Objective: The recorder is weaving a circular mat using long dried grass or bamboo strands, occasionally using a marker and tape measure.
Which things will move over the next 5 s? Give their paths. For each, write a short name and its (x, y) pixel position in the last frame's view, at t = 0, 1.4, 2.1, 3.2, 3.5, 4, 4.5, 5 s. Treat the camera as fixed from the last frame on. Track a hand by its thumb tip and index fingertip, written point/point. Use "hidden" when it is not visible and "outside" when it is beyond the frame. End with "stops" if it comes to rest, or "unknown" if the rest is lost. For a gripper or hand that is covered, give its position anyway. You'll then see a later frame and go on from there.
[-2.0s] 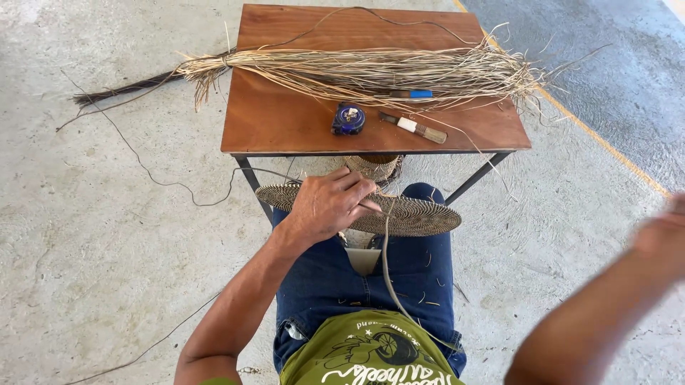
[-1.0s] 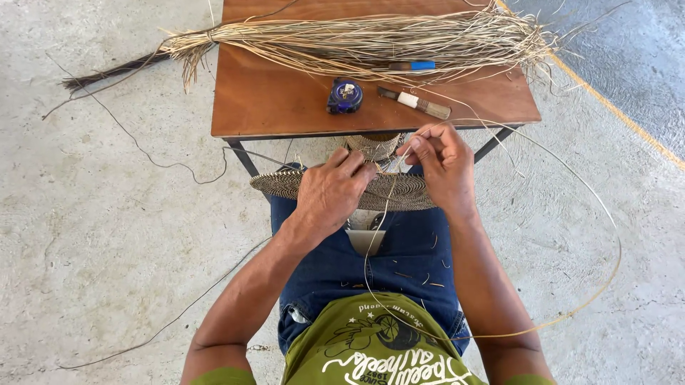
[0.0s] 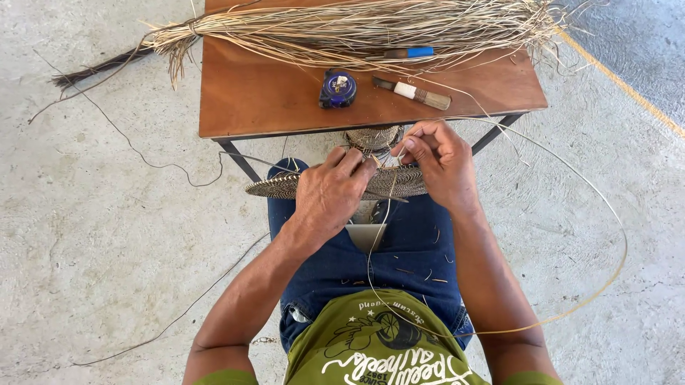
long pale weaving strand: (615, 273) (495, 279) (497, 277) (497, 279) (489, 280) (450, 171) (467, 74) (461, 121)
long dark strand: (187, 178) (194, 188) (85, 183) (100, 220) (147, 240) (148, 253) (123, 257) (150, 237)
small metal awl: (387, 197) (353, 138) hidden (418, 168) (420, 166) (422, 163) (418, 142) hidden
left hand: (366, 178)/(371, 166) (358, 136)/(371, 114) (378, 161)/(381, 153) (379, 164)/(381, 151) (385, 163)/(384, 151) (388, 165)/(385, 157) (383, 163)/(397, 146) (381, 167)/(390, 151)
right hand: (407, 138)/(407, 139) (408, 160)/(410, 152) (406, 164)/(410, 155) (396, 160)/(398, 151) (396, 173)/(401, 161) (402, 154)/(404, 147) (393, 145)/(392, 142) (417, 159)/(417, 151)

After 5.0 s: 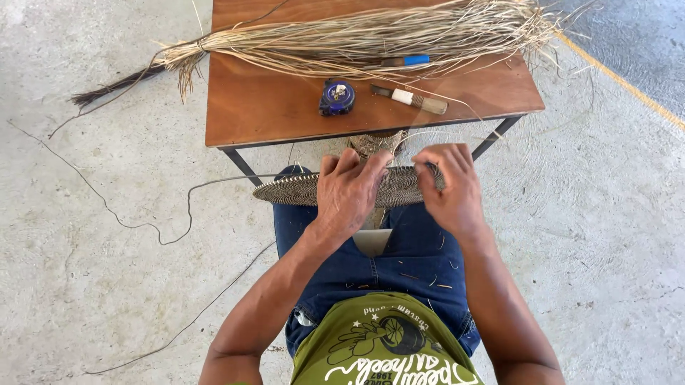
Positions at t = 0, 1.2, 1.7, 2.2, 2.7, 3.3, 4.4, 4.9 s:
long pale weaving strand: (460, 128) (418, 291) (423, 258) (442, 264) (449, 263) (426, 236) (452, 238) (440, 153)
long dark strand: (161, 242) (141, 262) (141, 258) (141, 255) (140, 256) (139, 258) stops
right hand: (418, 166)/(418, 158) (436, 323)/(415, 296) (401, 147)/(397, 139) (399, 152)/(398, 147) (398, 155)/(398, 150) (400, 154)/(399, 133) (407, 158)/(408, 156) (402, 164)/(409, 163)

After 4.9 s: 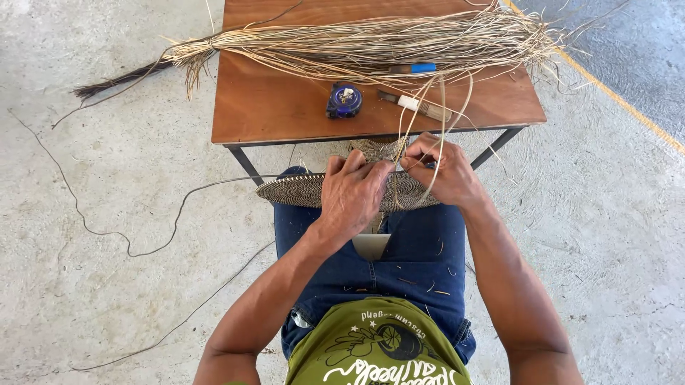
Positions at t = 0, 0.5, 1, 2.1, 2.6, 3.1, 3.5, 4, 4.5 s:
long pale weaving strand: (440, 155) (435, 140) (444, 147) (400, 105) (370, 203) (352, 287) (432, 193) (439, 222) (443, 210)
left hand: (391, 177)/(391, 166) (387, 171)/(388, 159) (386, 172)/(388, 160) (374, 169)/(394, 152) (383, 167)/(397, 149) (384, 168)/(398, 149) (383, 176)/(398, 162) stops
right hand: (402, 165)/(409, 164) (411, 165)/(407, 150) (406, 162)/(406, 157) (413, 152)/(415, 142) (385, 234)/(377, 237) (377, 240)/(371, 237) (422, 153)/(421, 146) (400, 159)/(401, 155) (426, 159)/(427, 160)

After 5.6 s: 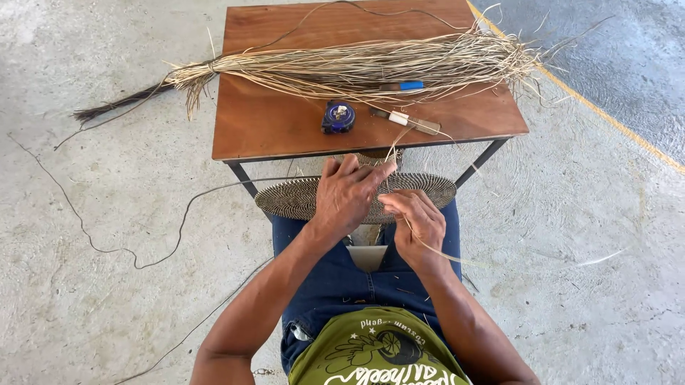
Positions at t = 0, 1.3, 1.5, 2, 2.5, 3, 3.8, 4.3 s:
long pale weaving strand: (455, 260) (371, 79) (360, 75) (360, 256) (380, 189) (391, 193) (386, 193) (395, 193)
long dark strand: (139, 267) (140, 268) (128, 271) (145, 271) (126, 272) (145, 265) (126, 272) (129, 269)
left hand: (381, 186)/(389, 164) (371, 174)/(388, 156) (372, 175)/(388, 152) (369, 180)/(383, 162) (370, 181)/(382, 160) (368, 184)/(367, 175) (368, 186)/(368, 178) (367, 182)/(371, 173)
right hand: (388, 205)/(382, 195) (389, 178)/(392, 165) (384, 175)/(385, 166) (367, 239)/(364, 232) (378, 149)/(373, 144) (384, 165)/(382, 164) (380, 178)/(377, 174) (400, 167)/(399, 154)

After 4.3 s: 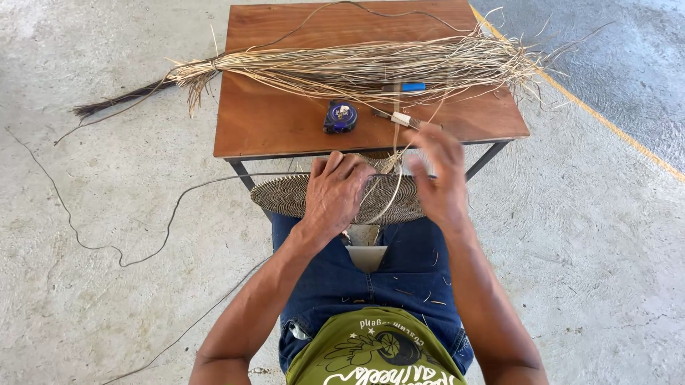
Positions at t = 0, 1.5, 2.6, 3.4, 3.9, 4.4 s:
long pale weaving strand: (396, 190) (348, 220) (356, 221) (424, 224) (408, 194) (401, 188)
left hand: (368, 180)/(373, 170) (362, 185)/(391, 162) (369, 178)/(394, 163) (379, 175)/(373, 168) stops
right hand: (401, 165)/(400, 151) (397, 183)/(400, 170) (422, 163)/(423, 151) (408, 167)/(409, 160) (388, 157)/(386, 150) (383, 171)/(382, 165)

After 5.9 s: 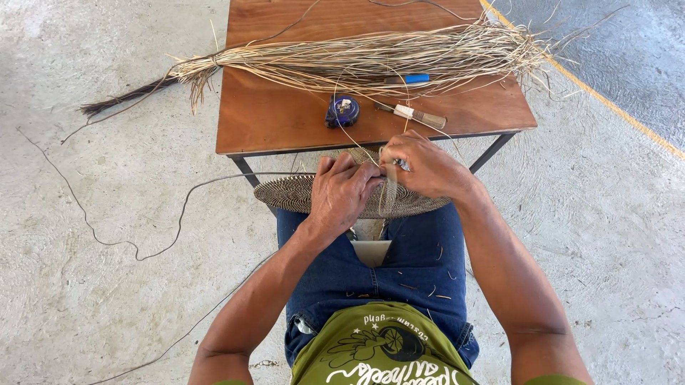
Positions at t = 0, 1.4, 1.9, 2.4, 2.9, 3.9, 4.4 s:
long pale weaving strand: (391, 190) (381, 176) (379, 165) (388, 151) (373, 145) (351, 140) (413, 239)
left hand: (384, 183)/(380, 175) (382, 179)/(374, 177) (383, 178)/(379, 171) (386, 175)/(386, 166) (376, 168)/(394, 157) (383, 177)/(394, 158) (381, 168)/(395, 157)
right hand: (383, 173)/(385, 165) (383, 173)/(382, 170) (398, 172)/(401, 166) (413, 167)/(416, 163) (398, 141)/(402, 134) (377, 193)/(382, 174) (465, 211)/(463, 187)

